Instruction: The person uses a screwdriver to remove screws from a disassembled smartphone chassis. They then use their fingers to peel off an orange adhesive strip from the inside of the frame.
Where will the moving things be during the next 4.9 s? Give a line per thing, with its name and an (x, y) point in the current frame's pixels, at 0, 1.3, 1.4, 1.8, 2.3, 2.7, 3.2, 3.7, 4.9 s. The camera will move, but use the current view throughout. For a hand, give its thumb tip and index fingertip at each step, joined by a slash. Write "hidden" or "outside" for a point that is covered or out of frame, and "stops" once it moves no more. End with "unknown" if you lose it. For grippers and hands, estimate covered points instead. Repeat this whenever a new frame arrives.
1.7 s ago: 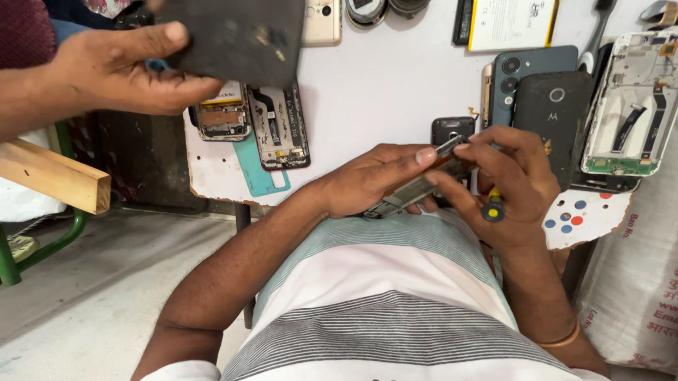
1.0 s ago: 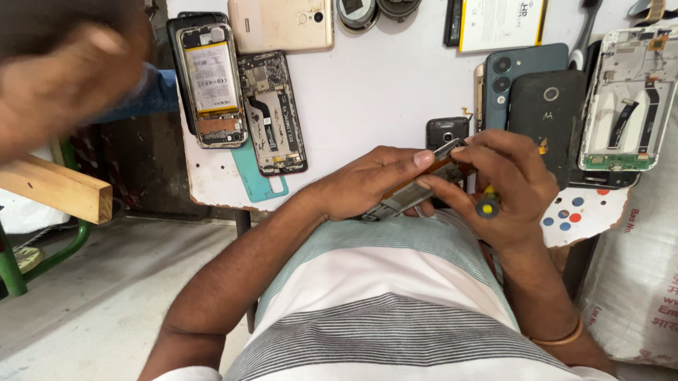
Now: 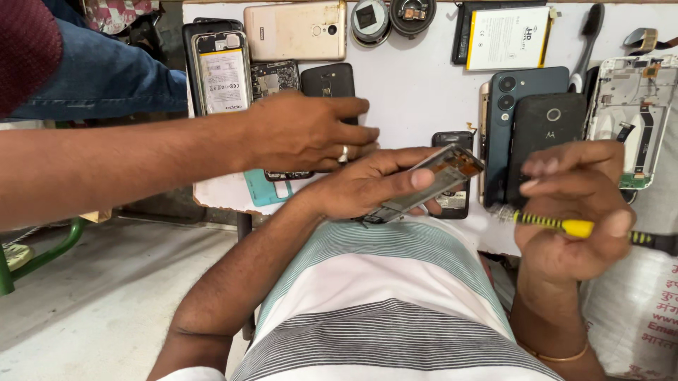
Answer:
smartphone chassis with orange flex cable: (424, 186) (401, 194) (406, 197) (430, 209) (403, 192) (403, 195) (423, 206) (384, 180) (381, 169)
yellow and black screwdriver: (577, 228) (520, 259) (528, 260) (543, 203) (536, 250) (518, 260) (506, 222) (578, 201) (455, 216)
left hand: (426, 173)/(452, 161) (416, 205)/(416, 183) (421, 209)/(415, 189) (427, 225)/(421, 208) (415, 205)/(417, 182) (414, 208)/(415, 186) (422, 221)/(405, 209) (390, 179)/(399, 155) (330, 146)/(345, 102)
right hand: (611, 211)/(537, 195) (460, 217)/(476, 212) (462, 227)/(468, 222) (488, 209)/(489, 200) (485, 218)/(493, 214) (464, 243)/(465, 229) (442, 224)/(433, 199) (531, 196)/(531, 185) (428, 211)/(432, 189)

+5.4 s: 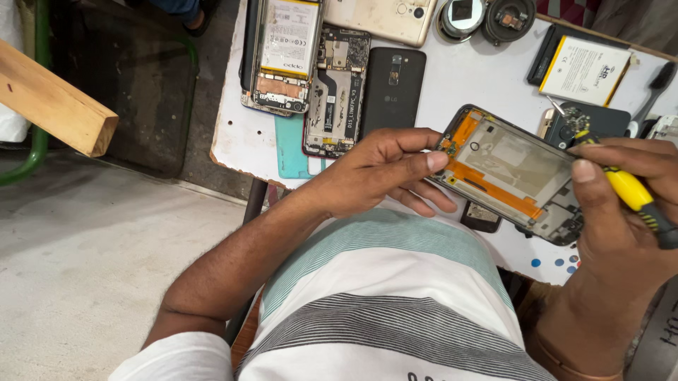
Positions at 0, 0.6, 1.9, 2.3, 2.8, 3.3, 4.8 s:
smartphone chassis with orange flex cable: (511, 175) (527, 112) (530, 73) (534, 70) (548, 86) (532, 88) (505, 129)
yellow and black screwdriver: (625, 186) (519, 228) (486, 225) (500, 232) (497, 229) (526, 200) (586, 206)
left hand: (433, 158)/(459, 157) (432, 136)/(459, 123) (431, 133)/(458, 114) (433, 138)/(460, 114) (436, 138)/(463, 120) (431, 129)/(459, 114) (417, 120)/(459, 127)
right hand: (584, 165)/(594, 162) (496, 203)/(499, 185) (472, 198)/(479, 180) (480, 205)/(489, 183) (480, 198)/(491, 178) (497, 181)/(494, 167) (557, 192)/(553, 175)

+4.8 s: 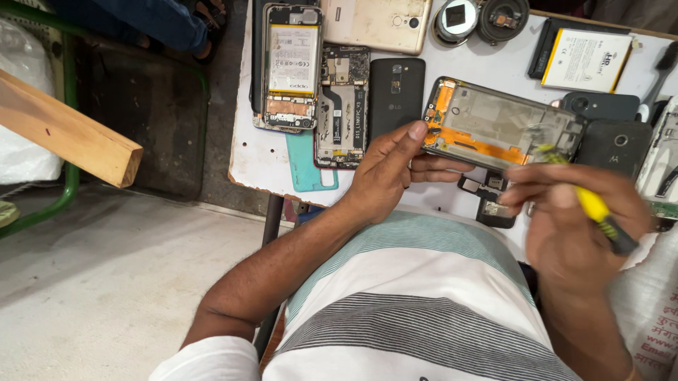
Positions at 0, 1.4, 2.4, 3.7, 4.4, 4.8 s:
smartphone chassis with orange flex cable: (502, 129) (497, 175) (489, 176) (469, 167) (534, 170) (526, 172)
yellow and black screwdriver: (589, 201) (576, 185) (556, 218) (511, 206) (575, 212) (568, 213)
left hand: (415, 127)/(457, 131) (422, 146)/(431, 134) (415, 148)/(422, 135) (446, 150)/(448, 146) (482, 13)/(476, 10) (454, 17)/(451, 20)
right hand: (558, 189)/(554, 173) (533, 187)/(552, 163) (510, 202)/(533, 187) (479, 201)/(500, 175) (540, 197)/(564, 179) (535, 202)/(558, 185)

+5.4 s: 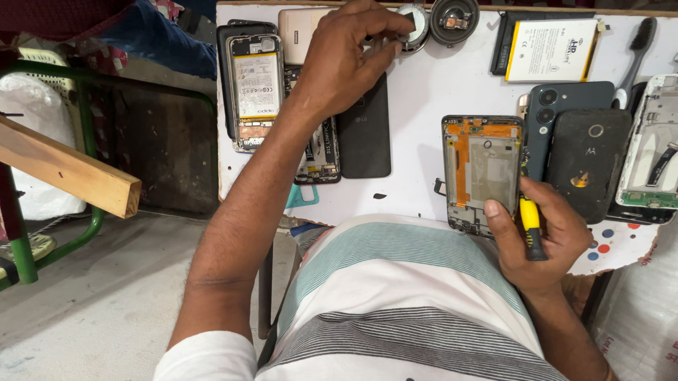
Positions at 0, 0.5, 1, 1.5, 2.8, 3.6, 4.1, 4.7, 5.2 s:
smartphone chassis with orange flex cable: (482, 176) (486, 176) (443, 171) (426, 161) (408, 124) (422, 154) (417, 136) (445, 151) (446, 136)
yellow and black screwdriver: (529, 213) (534, 209) (509, 187) (499, 184) (498, 156) (521, 139) (521, 136) (523, 142) (517, 143)
left hand: (398, 42)/(408, 23) (398, 53)/(401, 33) (384, 139)/(406, 112) (368, 128)/(390, 102) (372, 128)/(336, 71) (402, 168)/(369, 107) (371, 149)/(382, 151) (420, 192)/(427, 190) (389, 156)/(419, 184)
right hand: (496, 206)/(517, 187) (500, 205)/(516, 183) (492, 181)/(479, 161) (486, 179)/(471, 163) (481, 158)/(468, 139) (503, 133)/(485, 119) (498, 138)/(492, 105) (502, 136)/(488, 118) (493, 136)/(478, 124)

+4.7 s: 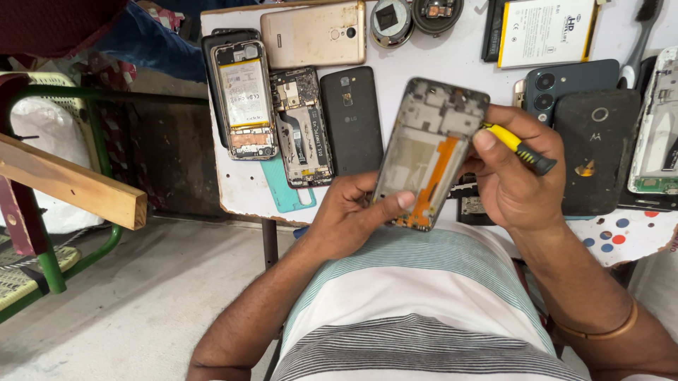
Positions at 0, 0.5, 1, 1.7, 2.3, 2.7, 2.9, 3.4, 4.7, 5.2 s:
smartphone chassis with orange flex cable: (429, 155) (428, 139) (402, 107) (390, 102) (391, 102) (389, 104) (387, 104) (400, 103) (392, 127) (407, 134)
yellow and black screwdriver: (509, 140) (502, 142) (479, 151) (468, 155) (469, 155) (468, 155) (467, 155) (468, 155) (466, 162) (465, 165)
left hand: (406, 198)/(416, 194) (369, 166)/(408, 190) (352, 147)/(396, 155) (350, 143)/(388, 140) (350, 145)/(387, 143) (349, 144)/(387, 142) (348, 143)/(385, 144) (358, 147)/(392, 144) (353, 146)/(361, 115) (364, 152)/(373, 121)
right hand: (485, 135)/(471, 117) (476, 136)/(461, 124) (455, 151)/(446, 136) (440, 162)/(434, 133) (439, 161)/(435, 133) (439, 161)/(435, 132) (438, 160)/(432, 132) (440, 162)/(436, 132) (437, 173)/(432, 144) (440, 171)/(432, 142)

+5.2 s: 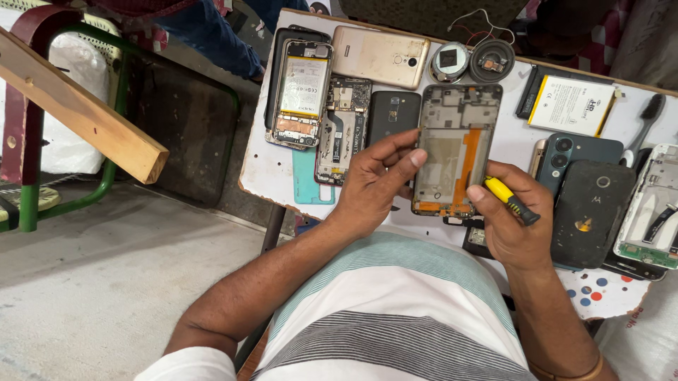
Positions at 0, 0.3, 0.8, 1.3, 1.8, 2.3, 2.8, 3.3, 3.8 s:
smartphone chassis with orange flex cable: (456, 151) (460, 156) (460, 163) (447, 170) (457, 170) (460, 169) (458, 167) (460, 166) (453, 169)
left hand: (416, 157)/(425, 132) (421, 163)/(429, 138) (423, 167)/(429, 140) (414, 156)/(422, 150) (426, 169)/(427, 147) (433, 175)/(432, 145) (417, 156)/(417, 144) (407, 150)/(416, 141) (413, 146)/(404, 106)
right hand: (477, 191)/(473, 165) (485, 184)/(472, 168) (483, 183)/(470, 177) (464, 191)/(463, 181) (482, 187)/(472, 174) (489, 181)/(475, 171) (479, 186)/(473, 174) (487, 188)/(477, 174) (486, 186)/(470, 175)

